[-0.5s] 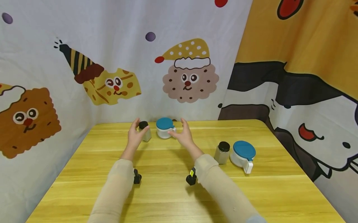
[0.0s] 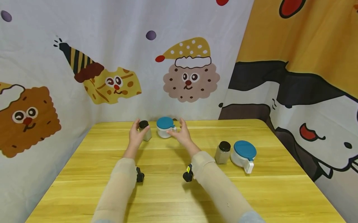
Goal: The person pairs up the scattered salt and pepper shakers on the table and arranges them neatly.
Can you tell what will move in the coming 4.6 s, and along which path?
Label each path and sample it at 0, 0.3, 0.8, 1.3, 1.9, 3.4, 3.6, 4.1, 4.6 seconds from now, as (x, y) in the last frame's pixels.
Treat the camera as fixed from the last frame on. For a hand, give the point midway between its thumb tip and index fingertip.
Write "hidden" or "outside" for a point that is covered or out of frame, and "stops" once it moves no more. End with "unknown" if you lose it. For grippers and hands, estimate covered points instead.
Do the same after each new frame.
right hand: (175, 124) (174, 124) (172, 124) (171, 125) (168, 125) (173, 126) stops

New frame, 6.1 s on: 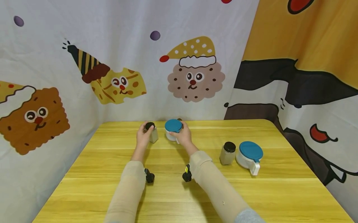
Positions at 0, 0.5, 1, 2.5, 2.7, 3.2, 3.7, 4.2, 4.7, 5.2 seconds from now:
glass shaker with black cap: (152, 133) (152, 133) (151, 133) (153, 134) (153, 134) (152, 135) (154, 135) (156, 137) stops
white seasoning pot with blue lid: (173, 129) (174, 130) (174, 131) (172, 132) (172, 133) (172, 133) (173, 133) (174, 134) (176, 136) (177, 137)
left hand: (150, 124) (150, 124) (150, 124) (153, 126) (153, 126) (152, 127) (154, 127) (156, 129) (156, 130) (158, 132)
right hand: (176, 127) (176, 127) (176, 127) (174, 129) (174, 129) (174, 129) (175, 130) (177, 131) (178, 134) (179, 134)

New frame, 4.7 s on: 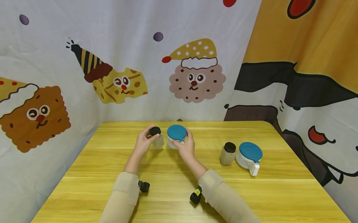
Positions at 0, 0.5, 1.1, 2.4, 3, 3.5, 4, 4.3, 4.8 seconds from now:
glass shaker with black cap: (157, 137) (158, 139) (159, 140) (161, 144) (162, 147) (161, 149) (161, 150) stops
white seasoning pot with blue lid: (177, 136) (179, 137) (180, 138) (182, 142) (184, 145) (183, 148) (182, 150) stops
left hand: (158, 130) (159, 132) (160, 133) (162, 138) (164, 142) (164, 143) stops
right hand: (180, 134) (181, 134) (182, 136) (184, 141) (186, 143) (186, 146) (184, 148) (184, 149) (182, 151)

